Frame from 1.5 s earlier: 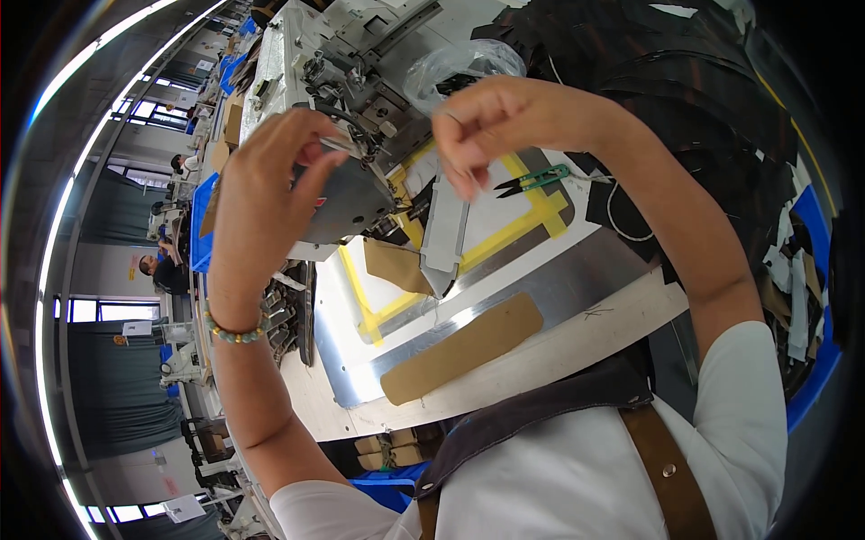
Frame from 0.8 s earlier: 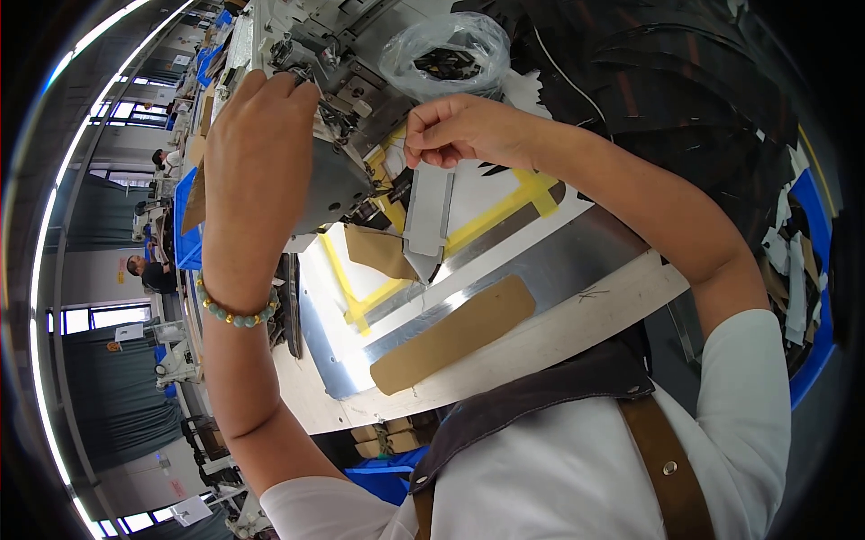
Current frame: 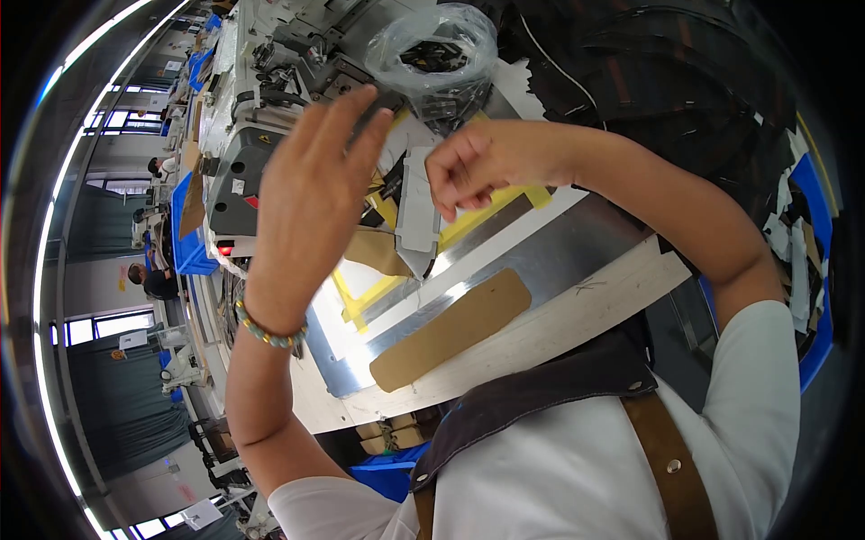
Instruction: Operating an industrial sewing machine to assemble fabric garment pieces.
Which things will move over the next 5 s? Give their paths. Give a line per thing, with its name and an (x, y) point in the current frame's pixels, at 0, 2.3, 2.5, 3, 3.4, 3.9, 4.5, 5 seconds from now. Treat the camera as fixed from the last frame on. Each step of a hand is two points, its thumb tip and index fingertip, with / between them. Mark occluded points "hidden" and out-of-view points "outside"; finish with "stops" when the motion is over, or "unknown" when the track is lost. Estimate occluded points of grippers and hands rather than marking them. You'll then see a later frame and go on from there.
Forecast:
green-handled thread snips: hidden (496, 157) (495, 144) (460, 203) (436, 227) (450, 214) (495, 117) (504, 116)
thin dark sewing thread: hidden (380, 242) (383, 244) (410, 232) (418, 237) (428, 232) (373, 221) (357, 253)
left hand: (363, 159)/(379, 118) (375, 256)/(372, 259) (380, 256)/(378, 257) (409, 240)/(406, 238) (417, 240)/(415, 238) (419, 240)/(417, 237) (421, 280)/(404, 261) (387, 308)/(374, 285)
right hand: (439, 195)/(449, 206) (504, 156)/(489, 139) (502, 154)/(490, 140) (445, 230)/(459, 213) (428, 261)/(453, 233) (440, 250)/(467, 220) (514, 134)/(506, 106) (533, 137)/(502, 103)

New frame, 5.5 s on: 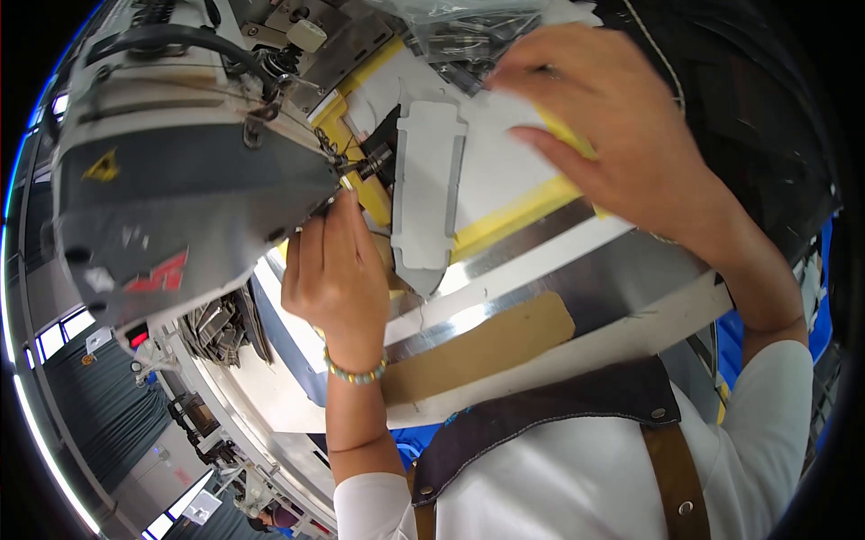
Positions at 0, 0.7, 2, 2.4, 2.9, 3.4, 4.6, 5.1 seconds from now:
green-handled thread snips: (572, 75) (598, 85) stops
left hand: (348, 201)/(344, 198) (341, 181)/(335, 181) (340, 176)/(338, 176) (343, 171)/(340, 171) (343, 170)/(341, 172) (350, 173)/(348, 175) (345, 174)/(345, 178) (344, 173)/(343, 171)
right hand: (537, 126)/(505, 83) (392, 138)/(406, 126) (381, 135)/(377, 136) (365, 148)/(351, 139) (369, 154)/(352, 148) (365, 169)/(361, 162) (381, 137)/(378, 138) (366, 147)/(351, 139)

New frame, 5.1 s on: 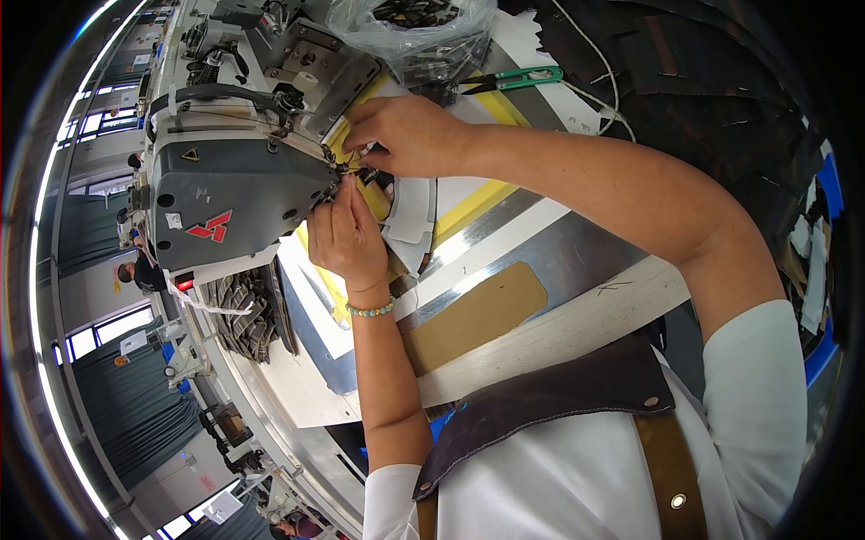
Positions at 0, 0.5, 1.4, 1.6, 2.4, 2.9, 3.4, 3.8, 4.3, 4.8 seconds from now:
left hand: (349, 181)/(348, 179) (348, 179)/(345, 181) (345, 177)/(345, 175) (349, 189)/(342, 182) (278, 264)/(253, 262) (423, 212)/(412, 194) (373, 206)/(368, 201) (378, 178)/(380, 183) (380, 177)/(382, 182) (381, 164)/(380, 166)
right hand: (366, 160)/(354, 154) (364, 167)/(356, 160) (359, 168)/(351, 163) (366, 166)/(364, 163) (389, 141)/(389, 140) (448, 190)/(451, 189) (410, 158)/(416, 153) unknown

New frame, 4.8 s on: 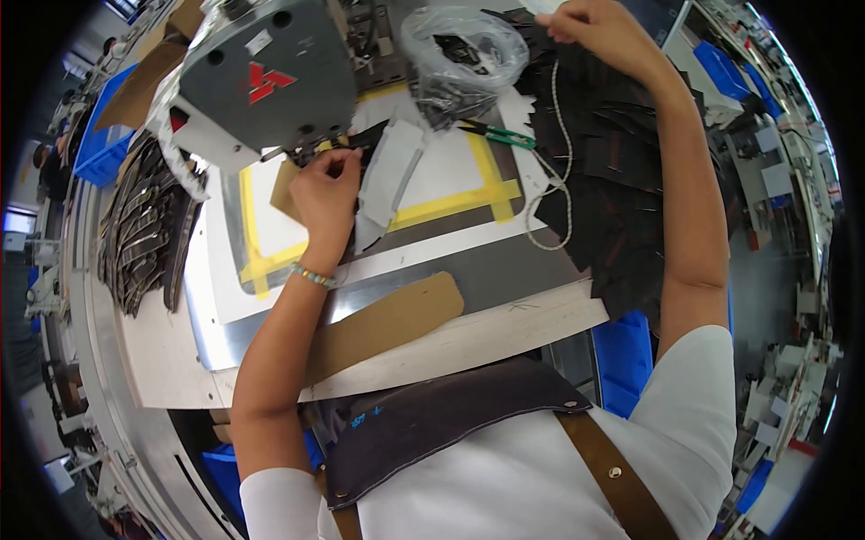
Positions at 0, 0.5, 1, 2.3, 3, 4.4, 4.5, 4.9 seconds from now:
right hand: (557, 41)/(562, 32) (367, 135)/(367, 127) (353, 144)/(348, 135) (362, 145)/(367, 140) (354, 141)/(352, 137) stops

